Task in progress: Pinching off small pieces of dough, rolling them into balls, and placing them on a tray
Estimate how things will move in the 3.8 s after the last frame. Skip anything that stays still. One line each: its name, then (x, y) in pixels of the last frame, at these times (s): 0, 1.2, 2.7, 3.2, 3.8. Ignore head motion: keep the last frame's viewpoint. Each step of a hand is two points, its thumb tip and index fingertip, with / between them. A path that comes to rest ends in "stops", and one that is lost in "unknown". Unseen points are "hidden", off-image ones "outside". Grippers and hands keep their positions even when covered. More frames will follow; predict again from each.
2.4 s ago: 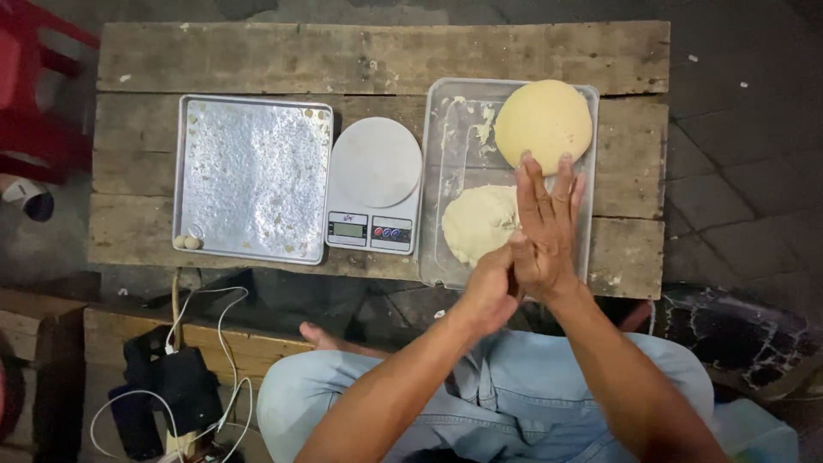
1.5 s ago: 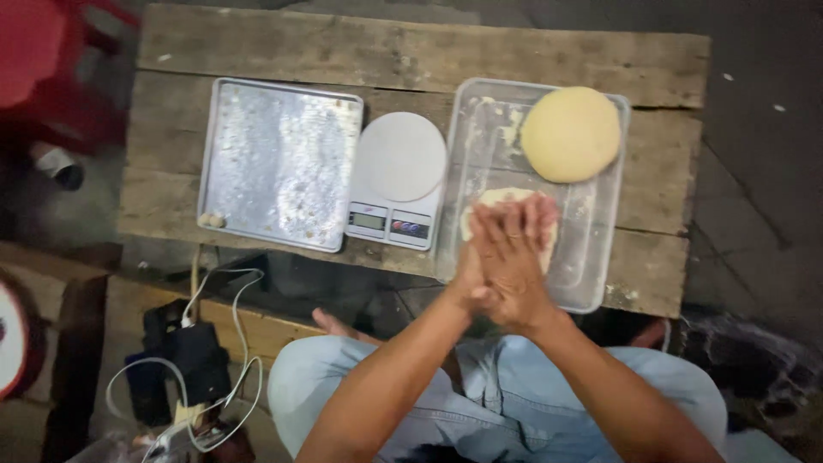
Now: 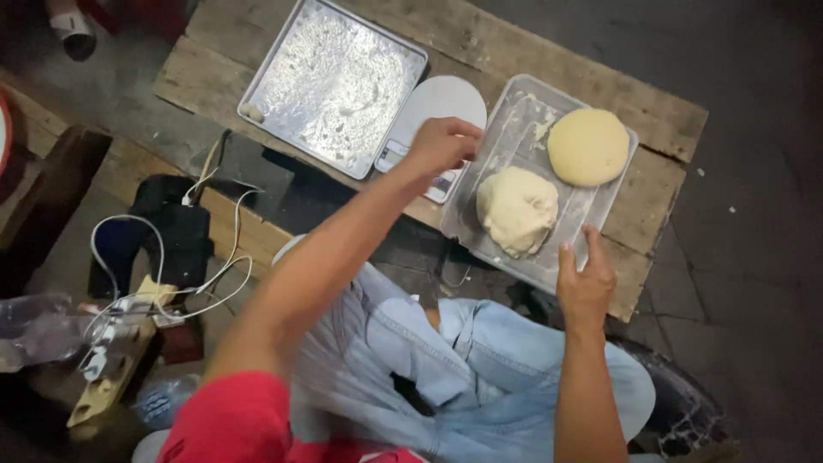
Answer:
small pale dough ball: hidden (254, 104) hidden (272, 112) (272, 112)
left hand: (476, 140)/(482, 129) (260, 108)/(252, 97) (257, 96)/(233, 67) (481, 139)/(497, 124) (506, 174)/(521, 176)
right hand: (566, 242)/(588, 221) (564, 227)/(570, 218) (560, 226)/(567, 216) (547, 197)/(558, 182) (544, 190)/(555, 177)

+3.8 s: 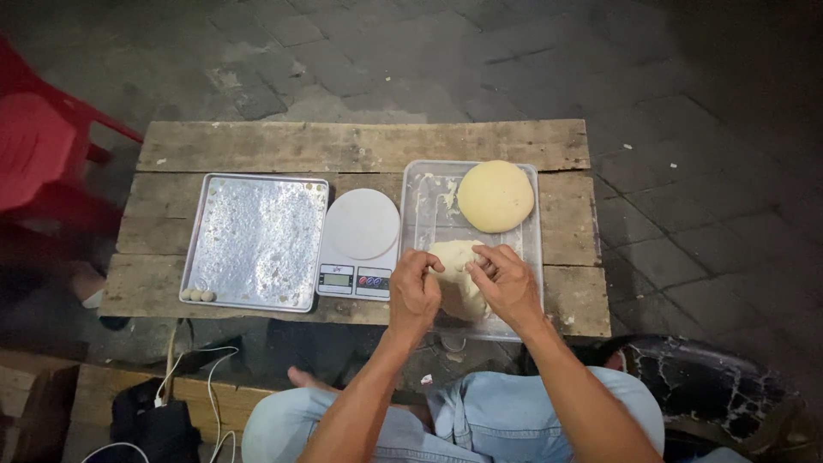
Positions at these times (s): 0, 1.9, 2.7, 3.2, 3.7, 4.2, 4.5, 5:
small pale dough ball: hidden hidden hidden (476, 266) (487, 256) (462, 250) (430, 245) (363, 229)
right hand: (470, 266)/(474, 251) (487, 262)/(489, 251) (466, 269)/(467, 257) (467, 273)/(472, 262) (486, 258)/(486, 249) (501, 249)/(474, 247) (494, 246)/(485, 240) (495, 243)/(490, 239)

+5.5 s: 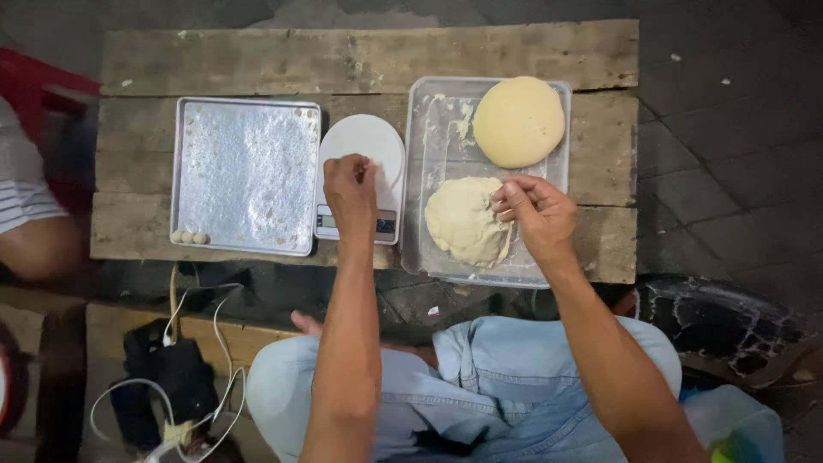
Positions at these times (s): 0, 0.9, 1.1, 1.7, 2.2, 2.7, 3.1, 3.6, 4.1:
small pale dough ball: (368, 165) (480, 184) (491, 187) (487, 196) (492, 185) (493, 188) stops
left hand: (369, 166)/(362, 162) (472, 183)/(462, 171) (490, 193)/(482, 182) (484, 184)/(481, 184) (493, 192)/(490, 179) (487, 189)/(486, 183) (505, 196)/(501, 191) (493, 191)/(494, 181) (487, 186)/(487, 186)
right hand: (508, 187)/(505, 181) (489, 203)/(499, 182) (498, 197)/(503, 186) (486, 203)/(495, 180) (500, 191)/(502, 183) stops

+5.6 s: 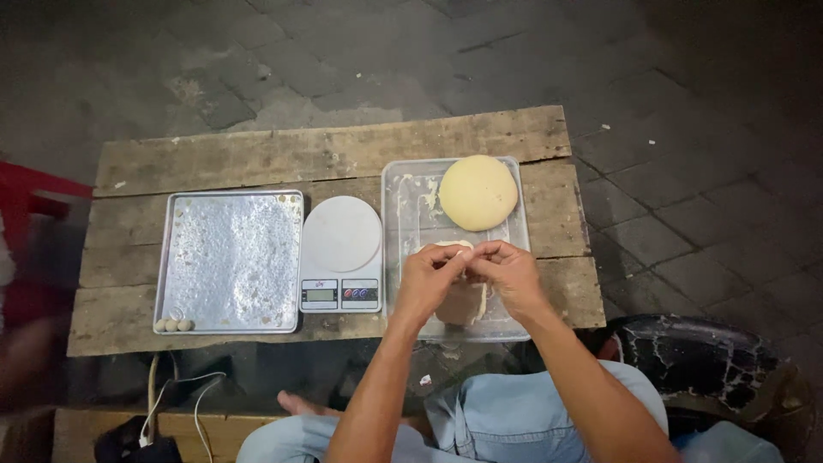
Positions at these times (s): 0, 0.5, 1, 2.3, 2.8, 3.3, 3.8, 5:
small pale dough ball: (467, 253) (461, 247) (479, 275) hidden hidden hidden hidden hidden
left hand: (474, 253)/(469, 250) (459, 253)/(461, 242) (478, 278)/(489, 252) (479, 272)/(506, 276) (464, 259)/(475, 253) (464, 259)/(491, 235) (508, 304)/(509, 276) (470, 328)/(469, 279)
right hand: (464, 262)/(471, 252) (460, 266)/(462, 252) (492, 241)/(485, 226) (494, 296)/(501, 231) (465, 331)/(466, 255) (467, 360)/(473, 283) (497, 319)/(511, 249) (462, 299)/(473, 234)

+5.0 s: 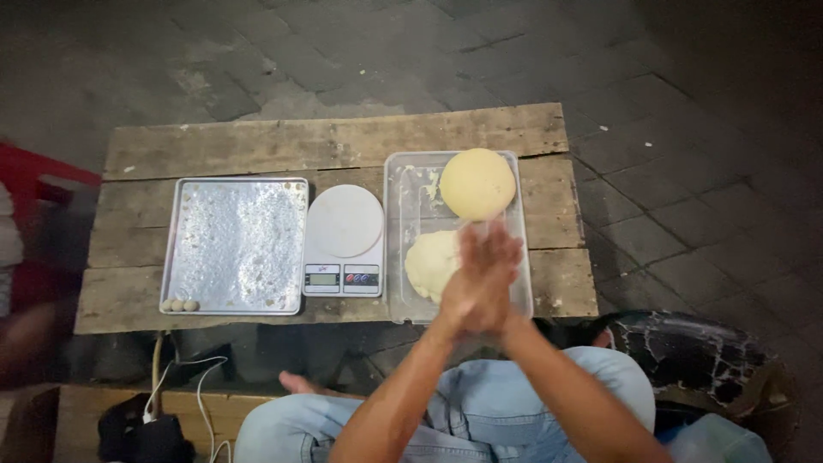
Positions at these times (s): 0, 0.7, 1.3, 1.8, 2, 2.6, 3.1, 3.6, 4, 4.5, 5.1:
small pale dough ball: hidden hidden hidden (252, 234) (187, 251) (185, 314) hidden hidden hidden (201, 310) (201, 310)
left hand: (471, 305)/(471, 260) (452, 331)/(444, 261) (468, 239)/(467, 237) (271, 222)/(260, 214) (207, 242)/(189, 235) (196, 303)/(191, 285) (207, 309)/(209, 298) (217, 319)/(216, 298) (225, 294)/(203, 266) (446, 291)/(429, 241) (464, 305)/(463, 255)
right hand: (464, 279)/(476, 217) (475, 275)/(493, 223) (535, 277)/(558, 237) (519, 257)/(524, 246) (524, 252)/(525, 243) (525, 246)/(524, 242) (520, 251)/(520, 247) (518, 254)/(517, 251) (514, 252)/(517, 247) (474, 277)/(484, 256) (472, 270)/(473, 261)

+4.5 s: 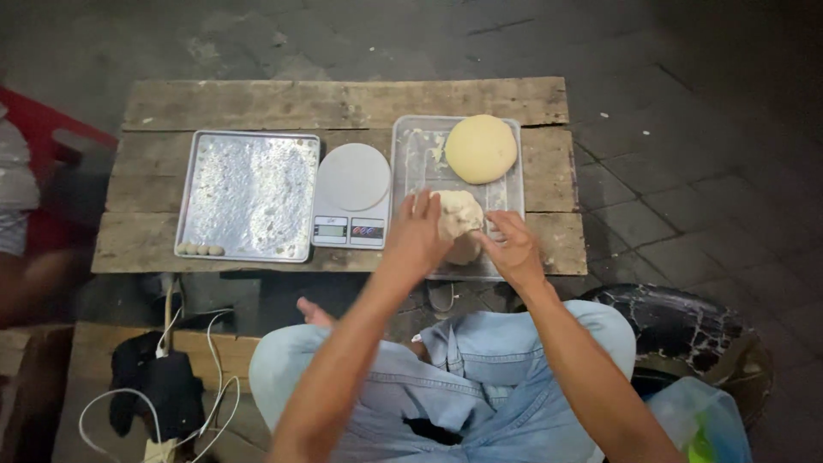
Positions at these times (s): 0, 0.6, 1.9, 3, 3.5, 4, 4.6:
small pale dough piece: hidden (478, 227) (461, 218) (419, 194) (464, 225) stops
left hand: (447, 244)/(433, 197) (462, 261)/(464, 213) (455, 212)/(450, 205) (414, 197)/(412, 192) (459, 231)/(457, 220) (470, 235)/(466, 213) (462, 227)/(459, 220)
right hand: (473, 235)/(484, 216) (471, 231)/(473, 223) (503, 218)/(490, 194) (470, 229)/(475, 211) (468, 230)/(469, 219) (474, 227)/(477, 219) (468, 230)/(471, 218)

